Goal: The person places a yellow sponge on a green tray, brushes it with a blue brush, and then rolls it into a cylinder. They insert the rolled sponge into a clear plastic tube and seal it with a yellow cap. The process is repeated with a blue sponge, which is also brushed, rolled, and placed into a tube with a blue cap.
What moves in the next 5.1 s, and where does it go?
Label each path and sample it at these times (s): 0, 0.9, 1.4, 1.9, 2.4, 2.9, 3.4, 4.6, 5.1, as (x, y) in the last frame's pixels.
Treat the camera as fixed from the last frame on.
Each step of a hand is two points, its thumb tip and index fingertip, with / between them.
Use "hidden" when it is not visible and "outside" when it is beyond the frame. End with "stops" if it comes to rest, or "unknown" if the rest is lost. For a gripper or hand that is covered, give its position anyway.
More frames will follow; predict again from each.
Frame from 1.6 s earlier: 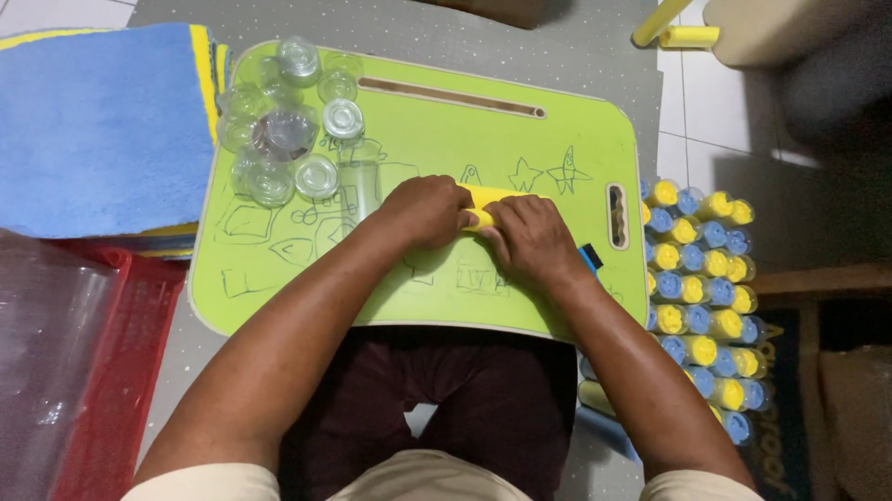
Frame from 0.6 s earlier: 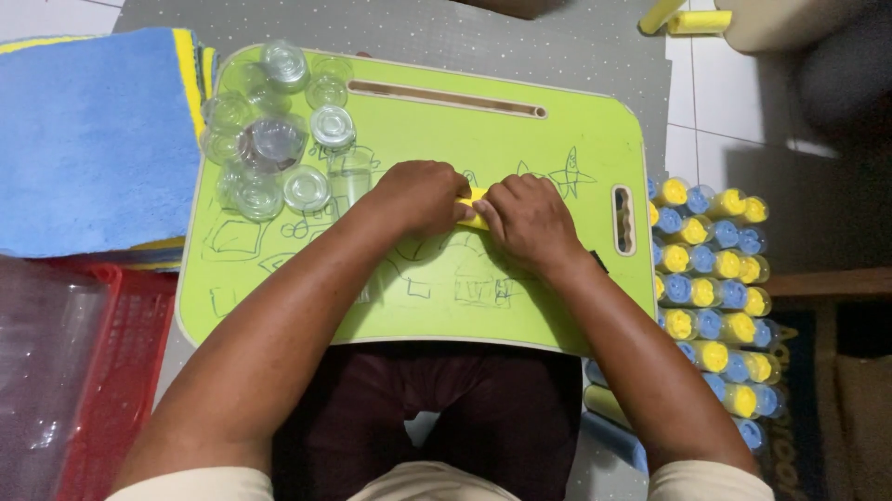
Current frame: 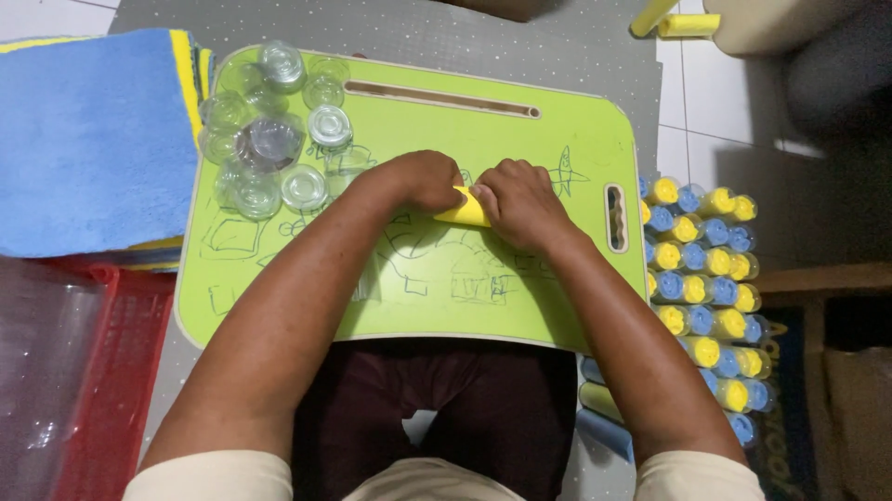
yellow sponge cloth: (467, 207) (454, 227) (431, 326) (452, 299) (447, 284) (453, 297) (436, 274) (441, 239) (460, 253)
clear plastic tube: (346, 188) (346, 188) (376, 207) (394, 193) (396, 193) (390, 200) (407, 214) (439, 233) (460, 253)
left hand: (455, 201)/(455, 203) (443, 233)/(438, 201) (405, 239)/(339, 205) (422, 246)/(392, 210) (426, 253)/(401, 215) (428, 262)/(406, 218) (436, 273)/(415, 236) (465, 266)/(460, 247) (456, 248)/(483, 243)
right hand: (477, 190)/(483, 197) (474, 243)/(465, 223) (441, 344)/(439, 312) (462, 320)/(462, 291) (440, 300)/(484, 274) (470, 331)/(485, 292) (467, 337)/(492, 294) (461, 342)/(454, 310) (476, 338)/(519, 311)

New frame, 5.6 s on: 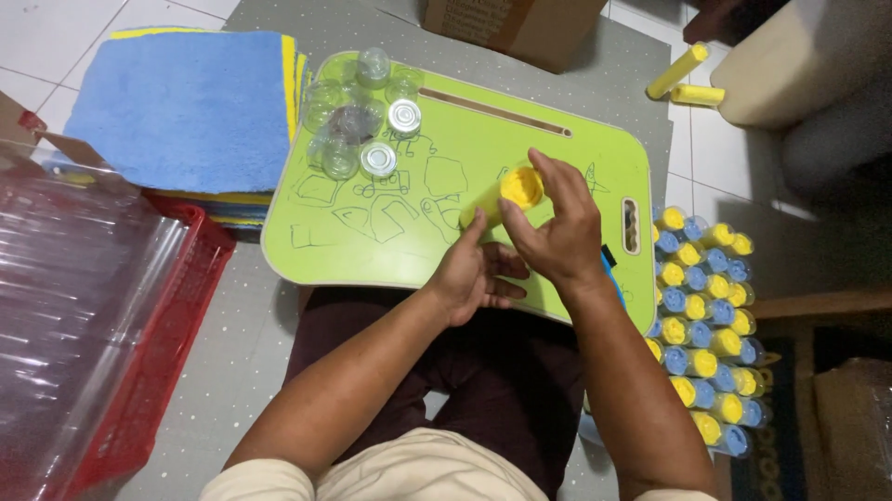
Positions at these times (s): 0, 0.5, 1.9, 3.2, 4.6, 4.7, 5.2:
yellow sponge cloth: (502, 198) (501, 191) (503, 192) (503, 192) (514, 180) stops
clear round tube cap: (378, 159) (378, 159) (386, 167) (388, 174) (524, 168) (523, 167) (519, 174)
stack of clear round caps: (378, 161) (378, 161) (386, 171) (388, 181) (389, 170) stops
left hand: (476, 209)/(518, 261) (496, 225)/(507, 249) (402, 171)/(398, 168) (381, 164)/(385, 165) (514, 180)/(510, 159) stops
right hand: (506, 201)/(536, 148) (494, 197)/(526, 134) (497, 193)/(532, 142) (386, 214)/(412, 161) (521, 192)/(522, 153) (519, 190)/(519, 155) (508, 205)/(517, 156)

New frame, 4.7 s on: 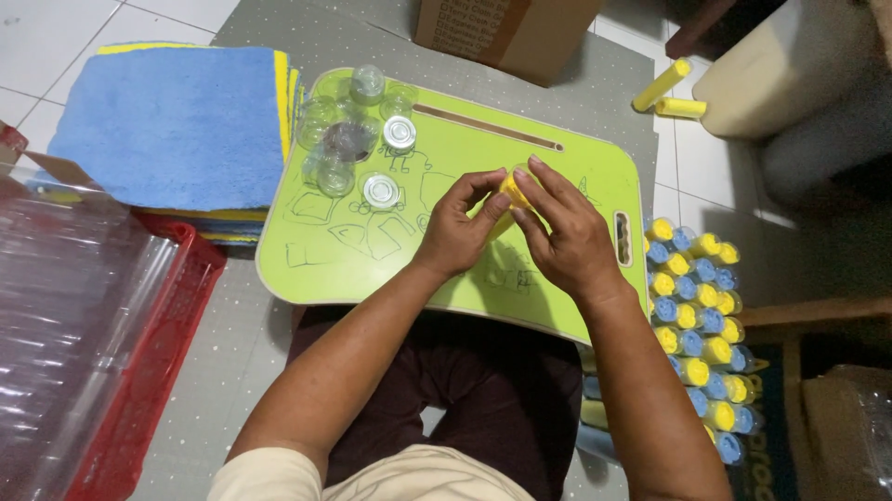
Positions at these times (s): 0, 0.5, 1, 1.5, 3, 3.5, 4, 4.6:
yellow sponge cloth: (507, 199) (506, 203) (513, 196) (625, 302) (723, 460) (667, 333) (599, 254) hidden
clear plastic tube: (505, 205) (505, 208) (509, 204) (619, 303) (718, 460) (664, 335) (597, 257) hidden
clear round tube cap: (517, 186) (513, 193) (520, 187) (631, 302) (728, 460) (668, 331) (599, 251) hidden
left hand: (508, 197)/(502, 175) (508, 201)/(507, 172) (512, 198)/(506, 167) (622, 315)/(636, 276) (688, 480)/(706, 464) (650, 387)/(659, 354) (589, 316)/(592, 282) (652, 364)/(653, 345)
right hand: (513, 208)/(513, 174) (503, 223)/(510, 175) (508, 211)/(529, 166) (604, 321)/(660, 287) (707, 462)/(753, 454) (654, 348)/(690, 321) (595, 275)/(622, 238) (663, 358)/(667, 343)

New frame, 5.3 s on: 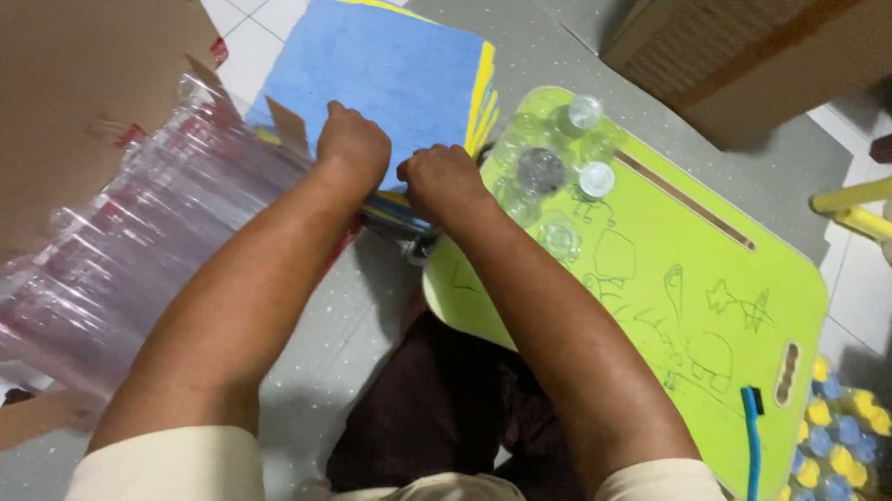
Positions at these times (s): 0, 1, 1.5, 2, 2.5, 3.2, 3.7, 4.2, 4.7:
blue sponge cloth: (376, 95) (443, 57) (716, 292) (731, 177) (659, 284) (670, 302) (657, 295) (667, 308) (667, 308)
blue brush with black bristles: (754, 445) (754, 445) (754, 445) (754, 445) (754, 445) (740, 440) (707, 454) (700, 459) (653, 442)
left hand: (365, 158)/(367, 153) (374, 10)/(361, 5) unknown
right hand: (413, 187)/(412, 188) (516, 20)/(517, 10) (887, 199)/(891, 186) outside (670, 400)/(673, 390) (723, 445)/(733, 443) (668, 435)/(698, 414) (692, 453)/(695, 430) (632, 438)/(621, 418)

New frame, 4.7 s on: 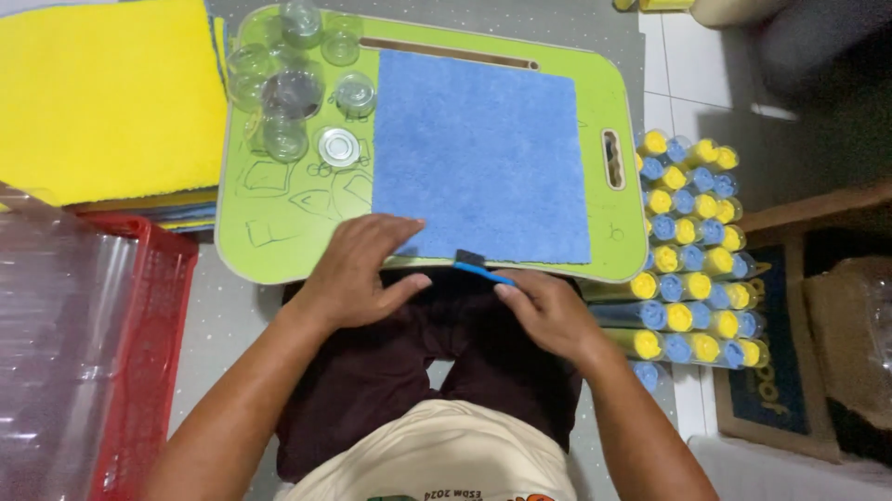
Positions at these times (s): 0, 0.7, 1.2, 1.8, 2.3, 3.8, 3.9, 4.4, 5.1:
blue brush with black bristles: (499, 280) (393, 257) (466, 269) (472, 268) (565, 276) (463, 221) (418, 222) (589, 243) (452, 198)
left hand: (428, 281)/(424, 223) (383, 231)/(380, 204) (383, 248)/(385, 226) (391, 249)/(392, 226) (394, 249)/(389, 229) (398, 229)/(395, 212) (398, 231)/(392, 213) (396, 232)/(391, 215) (394, 209)/(388, 196)
right hand: (499, 287)/(488, 276) (434, 286)/(414, 250) (494, 292)/(483, 256) (493, 291)/(484, 256) (576, 303)/(571, 269) (482, 251)/(471, 219) (443, 249)/(424, 215) (602, 267)/(598, 239) (470, 224)/(458, 197)

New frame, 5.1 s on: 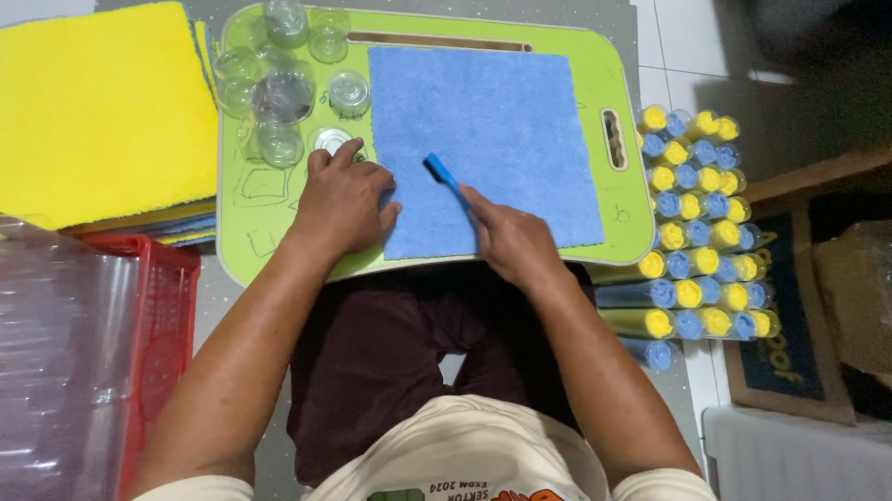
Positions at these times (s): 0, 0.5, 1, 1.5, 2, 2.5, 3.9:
blue sponge cloth: (481, 150) (481, 150) (481, 150) (481, 150) (481, 150) (481, 150) (439, 152)
blue brush with black bristles: (459, 192) (622, 187) (417, 173) (611, 195) (420, 161) (609, 177) (458, 115)
left hand: (397, 206)/(389, 193) (396, 206)/(391, 194) (385, 191)/(381, 181) (387, 192)/(384, 183) (391, 177)/(384, 160) (392, 174)/(385, 163) (387, 156)/(382, 140)
right hand: (475, 216)/(460, 189) (627, 216)/(627, 184) (434, 198)/(419, 171) (621, 218)/(614, 192) (436, 183)/(419, 160) (618, 201)/(610, 176) (476, 150)/(460, 121)

